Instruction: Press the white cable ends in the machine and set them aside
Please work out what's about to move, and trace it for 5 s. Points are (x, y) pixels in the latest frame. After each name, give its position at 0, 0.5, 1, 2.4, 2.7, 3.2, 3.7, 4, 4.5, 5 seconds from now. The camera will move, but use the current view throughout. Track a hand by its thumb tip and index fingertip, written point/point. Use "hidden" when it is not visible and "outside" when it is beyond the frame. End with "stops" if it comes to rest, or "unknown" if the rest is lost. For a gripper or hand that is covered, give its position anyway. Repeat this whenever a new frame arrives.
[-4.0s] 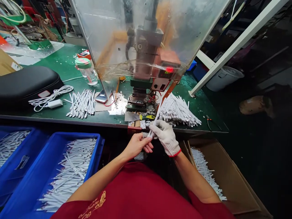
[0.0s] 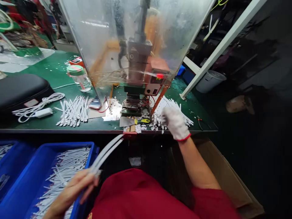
pair of short white cables: (106, 153) (77, 110) hidden hidden hidden hidden hidden hidden hidden hidden
left hand: (96, 172)/(97, 185) (86, 118)/(75, 122) (99, 133)/(101, 131) (141, 141)/(143, 143) (138, 138)/(140, 141) (138, 136)/(139, 144) (138, 136)/(139, 144) (138, 133)/(142, 142) stops
right hand: (167, 107)/(164, 112) (171, 109)/(175, 112) unknown

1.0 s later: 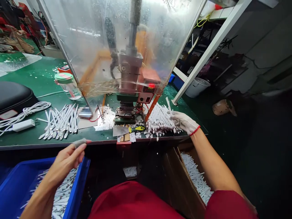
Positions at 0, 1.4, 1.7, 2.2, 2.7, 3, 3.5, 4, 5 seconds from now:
pair of short white cables: hidden (133, 131) (127, 131) (127, 130) (127, 132) (128, 132) (128, 133) (128, 132) (57, 120)
left hand: (89, 145)/(91, 141) (135, 150)/(137, 152) (132, 147)/(133, 150) (131, 144)/(133, 153) (131, 144)/(133, 153) (132, 141)/(136, 150) (131, 140)/(136, 151) (131, 141)/(136, 151) (66, 136)/(65, 144)

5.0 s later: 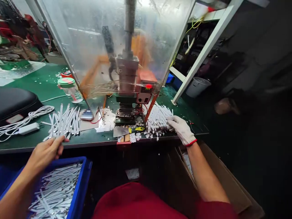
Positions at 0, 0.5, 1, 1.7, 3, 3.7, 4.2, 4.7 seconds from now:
pair of short white cables: hidden hidden (178, 98) (158, 125) (128, 131) stops

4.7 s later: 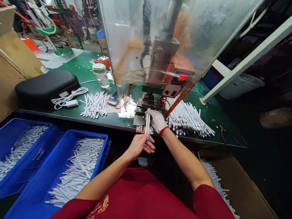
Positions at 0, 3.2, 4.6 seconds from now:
pair of short white cables: hidden (216, 104) (159, 127)
left hand: (151, 132)/(154, 142) (124, 139)/(125, 138) (157, 146)/(156, 150)
right hand: (148, 109)/(147, 113) (207, 110)/(207, 114) (156, 131)/(154, 136)

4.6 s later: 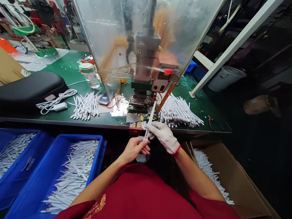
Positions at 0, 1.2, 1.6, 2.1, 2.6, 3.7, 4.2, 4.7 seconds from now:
pair of short white cables: (150, 122) (139, 119) (139, 119) (139, 119) (139, 119) (87, 100) hidden hidden
pair of short white cables: hidden hidden hidden hidden hidden hidden (181, 98) (189, 97)
left hand: (149, 139)/(149, 144) (143, 130)/(144, 138) (144, 127)/(147, 136) (143, 127)/(147, 137) (143, 128)/(147, 137) (91, 108)/(84, 115) (98, 124)/(95, 128) unknown
right hand: (147, 126)/(146, 131) (138, 115)/(137, 118) (138, 107)/(137, 109) (139, 106)/(137, 108) (138, 105)/(138, 107) (188, 113)/(186, 113) (179, 104)/(182, 104) (191, 104)/(192, 107)

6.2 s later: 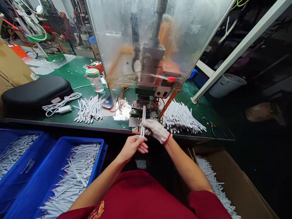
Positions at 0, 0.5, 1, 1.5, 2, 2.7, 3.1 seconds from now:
pair of short white cables: (143, 122) (142, 122) (142, 123) (142, 122) (142, 123) (146, 132) (138, 147)
left hand: (146, 137)/(147, 141) (145, 135)/(146, 144) (146, 133)/(149, 141) (146, 132)/(148, 142) (146, 132)/(149, 142) (141, 148)/(140, 159) (129, 167)/(129, 176)
right hand: (142, 122)/(142, 127) (140, 122)/(141, 126) (141, 117)/(140, 120) (141, 111)/(139, 114) (141, 111)/(140, 114) (156, 111)/(154, 115) (177, 114)/(177, 121)

